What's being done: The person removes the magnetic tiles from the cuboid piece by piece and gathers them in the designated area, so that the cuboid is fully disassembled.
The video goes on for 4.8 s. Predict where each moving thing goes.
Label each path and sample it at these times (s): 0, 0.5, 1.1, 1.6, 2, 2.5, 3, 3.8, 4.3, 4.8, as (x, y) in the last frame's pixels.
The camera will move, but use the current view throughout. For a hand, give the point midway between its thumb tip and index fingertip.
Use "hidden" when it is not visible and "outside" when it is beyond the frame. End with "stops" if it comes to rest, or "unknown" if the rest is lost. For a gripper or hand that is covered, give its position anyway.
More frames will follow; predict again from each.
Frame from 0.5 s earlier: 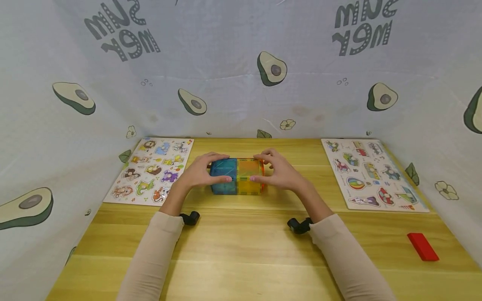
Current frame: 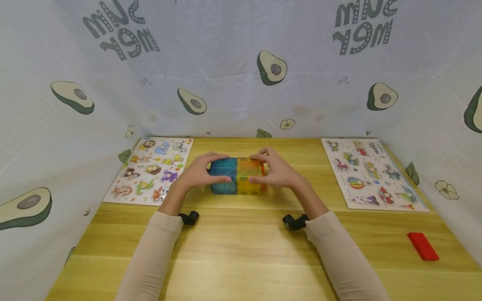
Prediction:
yellow square magnetic tile: (249, 167) (250, 167) (250, 167) (254, 162) (269, 150) (263, 156) (256, 153) stops
right hand: (257, 169) (258, 170) (259, 170) (264, 163) (278, 152) (274, 158) (267, 155) (269, 155) (272, 163) (269, 175)

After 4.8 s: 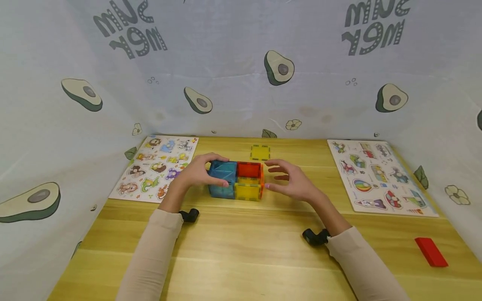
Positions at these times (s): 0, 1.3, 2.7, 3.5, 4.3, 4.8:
orange square magnetic tile: (262, 180) (264, 180) (284, 159) (284, 154) stops
right hand: (274, 175) (273, 180) (290, 156) (291, 155) (291, 156) (279, 170)

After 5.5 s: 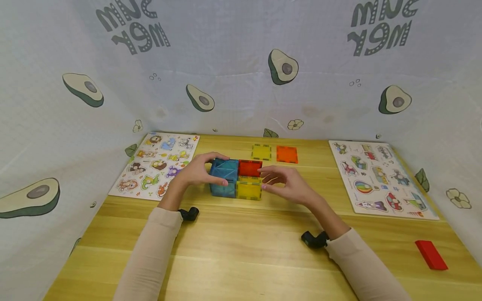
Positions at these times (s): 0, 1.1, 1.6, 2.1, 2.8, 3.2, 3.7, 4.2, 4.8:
yellow square magnetic tile: (249, 191) (249, 191) (256, 186) (280, 163) (312, 153) (315, 154) stops
right hand: (269, 181) (258, 188) (269, 182) (296, 159) (330, 150) (332, 151) (332, 157) (331, 154) (298, 158)

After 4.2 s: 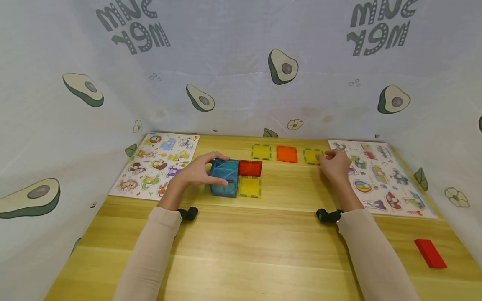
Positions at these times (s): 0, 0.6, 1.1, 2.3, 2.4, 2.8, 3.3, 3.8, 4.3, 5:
red square magnetic tile: (250, 168) (250, 168) (250, 168) (248, 169) (249, 168) (260, 162) (262, 170) stops
yellow square magnetic tile: (249, 187) (249, 187) (249, 187) (249, 187) (249, 187) (243, 192) (240, 194) stops
blue square magnetic tile: (224, 169) (224, 169) (224, 169) (224, 169) (224, 169) (218, 173) (214, 175) stops
blue magnetic tile cube: (224, 179) (224, 179) (224, 179) (224, 179) (224, 179) (217, 183) (214, 185) stops
left hand: (237, 171) (232, 173) (231, 175) (231, 175) (231, 175) (227, 177) (224, 179) (224, 181) stops
right hand: (331, 154) (298, 157) (273, 165) (264, 167) (266, 165) (276, 160) (277, 165) (274, 171) (275, 174) (270, 171)

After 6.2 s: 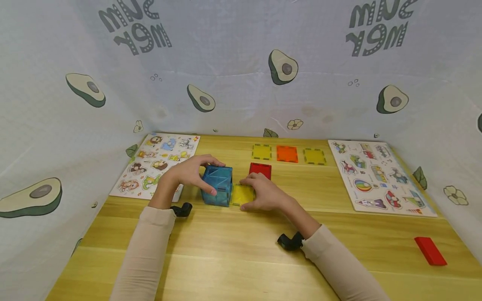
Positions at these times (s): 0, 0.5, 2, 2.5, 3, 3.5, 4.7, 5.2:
yellow square magnetic tile: (242, 195) (243, 198) (288, 174) stops
blue square magnetic tile: (218, 176) (218, 176) (218, 176) (218, 176) (218, 176) (227, 175) (232, 175) (232, 176)
blue magnetic tile cube: (217, 186) (217, 186) (217, 186) (217, 186) (218, 186) (227, 185) (231, 185) (232, 185)
right hand: (248, 196) (251, 200) (295, 175) (297, 176) (297, 169) (281, 170) (252, 176) (248, 179)

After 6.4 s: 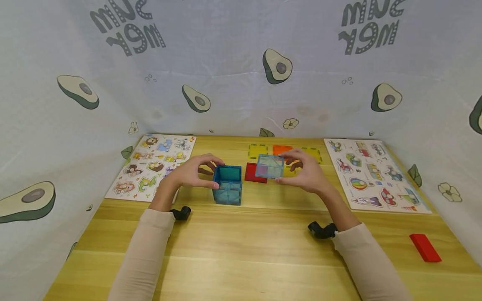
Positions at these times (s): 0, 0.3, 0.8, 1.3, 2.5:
blue square magnetic tile: (270, 166) (291, 170) (314, 173) (314, 174) (310, 179)
right hand: (286, 169) (307, 171) (330, 173) (331, 176) (304, 163)

